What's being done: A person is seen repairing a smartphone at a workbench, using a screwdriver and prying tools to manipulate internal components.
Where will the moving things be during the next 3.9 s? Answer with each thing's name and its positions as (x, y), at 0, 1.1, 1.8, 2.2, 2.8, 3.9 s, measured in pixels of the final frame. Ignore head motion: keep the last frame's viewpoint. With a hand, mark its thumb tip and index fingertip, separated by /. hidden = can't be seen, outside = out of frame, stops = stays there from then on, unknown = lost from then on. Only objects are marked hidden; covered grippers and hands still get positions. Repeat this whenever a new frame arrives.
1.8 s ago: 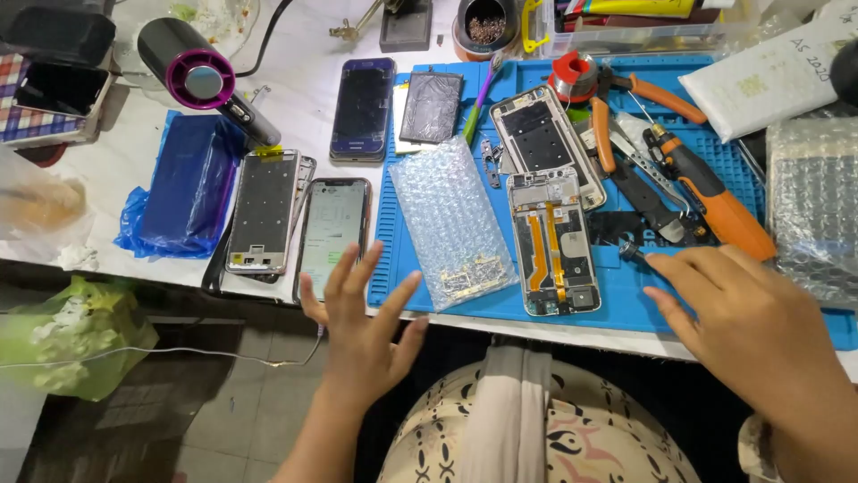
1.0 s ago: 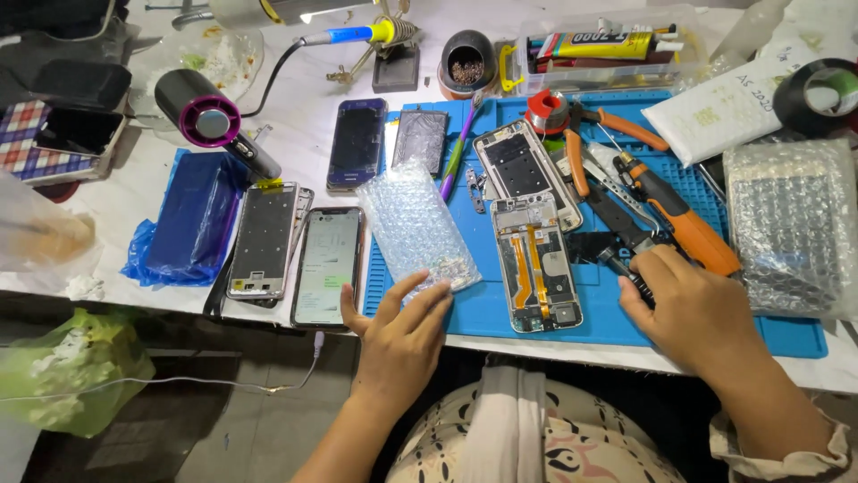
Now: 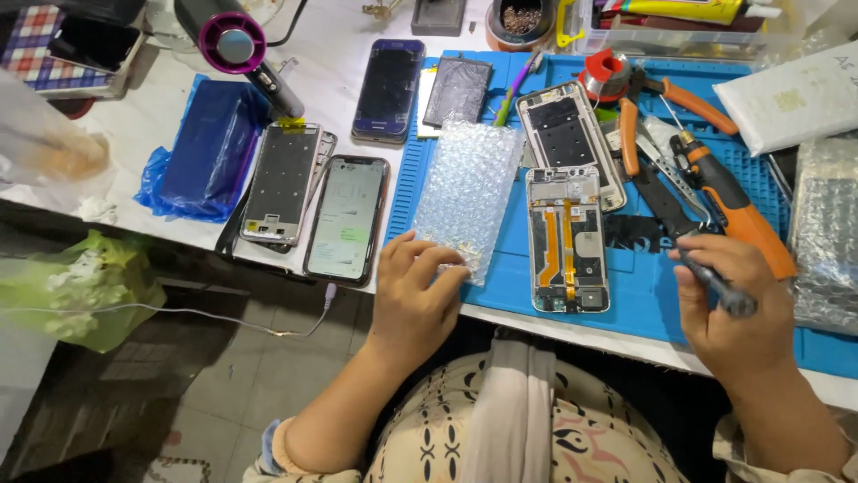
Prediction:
grey precision screwdriver: (713, 282) (678, 290) (648, 296) (676, 284) (658, 282) (643, 288)
left hand: (447, 269)/(463, 277) (550, 311)/(557, 290) (548, 306)/(557, 284) (582, 309)/(567, 291) (571, 292)/(561, 296) (535, 291)/(553, 300)
right hand: (681, 275)/(694, 255) (643, 304)/(747, 279) (626, 309)/(703, 283) (648, 293)/(743, 273) (635, 292)/(723, 270) (619, 300)/(699, 282)

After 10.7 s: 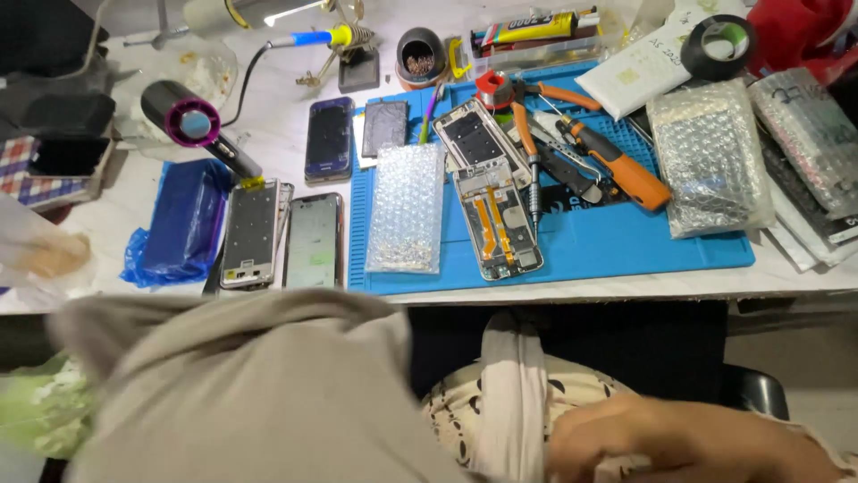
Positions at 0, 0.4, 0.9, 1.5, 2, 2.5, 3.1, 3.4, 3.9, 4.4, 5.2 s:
grey precision screwdriver: (534, 195) (534, 195) (551, 193) (566, 207) (562, 205) (561, 207) (519, 231) (522, 233) (530, 235) stops
left hand: (447, 381)/(442, 358) (416, 376)/(425, 329) (539, 277)/(537, 202) (514, 266)/(511, 217) (512, 266)/(505, 226) (513, 252)/(498, 244) (384, 260)/(388, 241) (246, 273)/(257, 262) (269, 296)/(279, 275) (280, 306)/(290, 277) (286, 301)/(293, 275)
right hand: outside (565, 221)/(553, 184) (546, 197)/(550, 178) (556, 221)/(592, 176) (550, 222)/(585, 174) (549, 224)/(583, 175) (524, 249)/(509, 212) (530, 246)/(510, 208) (536, 254)/(529, 214) (539, 250)/(523, 217) (532, 256)/(528, 222)

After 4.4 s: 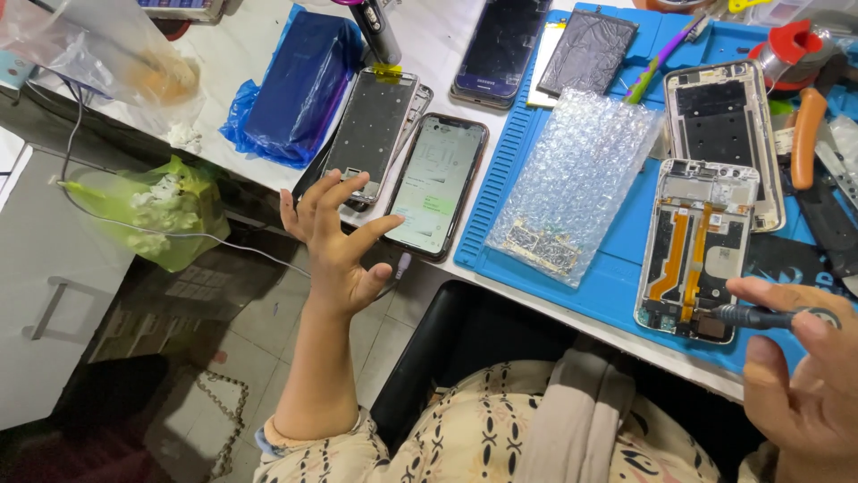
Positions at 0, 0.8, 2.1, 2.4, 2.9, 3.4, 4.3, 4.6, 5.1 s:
left hand: (388, 268)/(403, 221) (397, 265)/(407, 221) (369, 285)/(388, 229) (378, 285)/(396, 228) (373, 269)/(391, 205) (388, 260)/(402, 204) (401, 230)/(414, 181) (410, 216)/(423, 169) (400, 208)/(417, 156)
right hand: (764, 345)/(798, 312) (736, 337)/(783, 309) (741, 339)/(775, 312) (740, 337)/(777, 313) (751, 338)/(764, 302) (735, 330)/(766, 306) (748, 327)/(784, 305) (749, 328)/(783, 304) (739, 335)/(769, 300)

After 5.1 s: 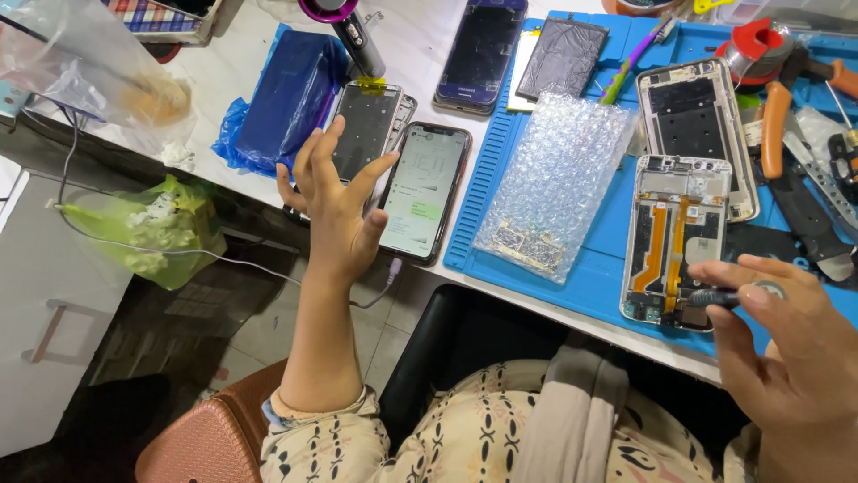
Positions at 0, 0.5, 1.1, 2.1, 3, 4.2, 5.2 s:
left hand: (384, 212)/(402, 163) (374, 231)/(400, 203) (384, 207)/(405, 171) (377, 221)/(398, 181) (394, 196)/(409, 161) (388, 205)/(406, 167) (363, 203)/(395, 163)
right hand: (716, 319)/(736, 282) (700, 314)/(744, 284) (704, 312)/(750, 282) (707, 309)/(756, 280) (736, 315)/(755, 276) (733, 322)/(748, 284) (736, 300)/(745, 270)

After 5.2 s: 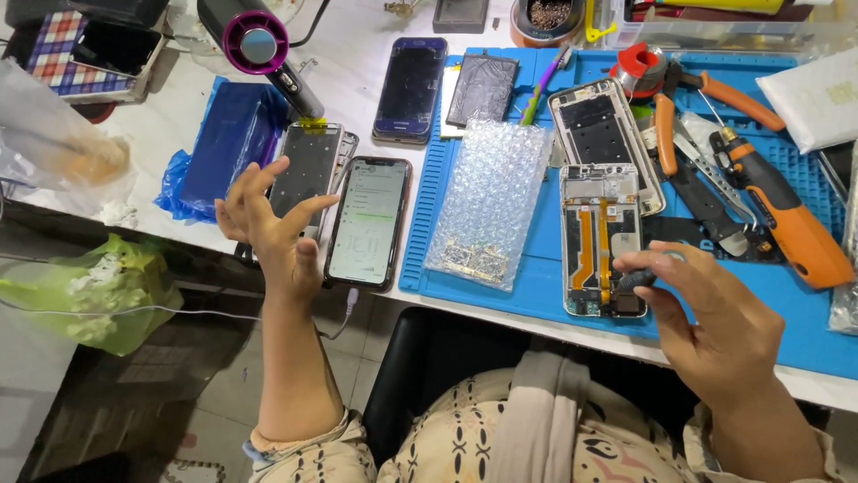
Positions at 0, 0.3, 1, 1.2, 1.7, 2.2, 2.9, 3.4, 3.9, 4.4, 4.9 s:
left hand: (305, 242)/(337, 200) (306, 240)/(337, 203) (327, 231)/(350, 203) (338, 228)/(353, 193) (336, 246)/(354, 220) (336, 243)/(354, 208) (352, 228)/(363, 190) (359, 222)/(369, 195) (339, 252)/(355, 227) (351, 237)/(365, 199) (350, 237)/(366, 204)
right hand: (647, 288)/(646, 261) (635, 294)/(637, 266) (650, 304)/(653, 273) (656, 299)/(659, 264) (658, 298)/(657, 268) (654, 302)/(655, 268) stops

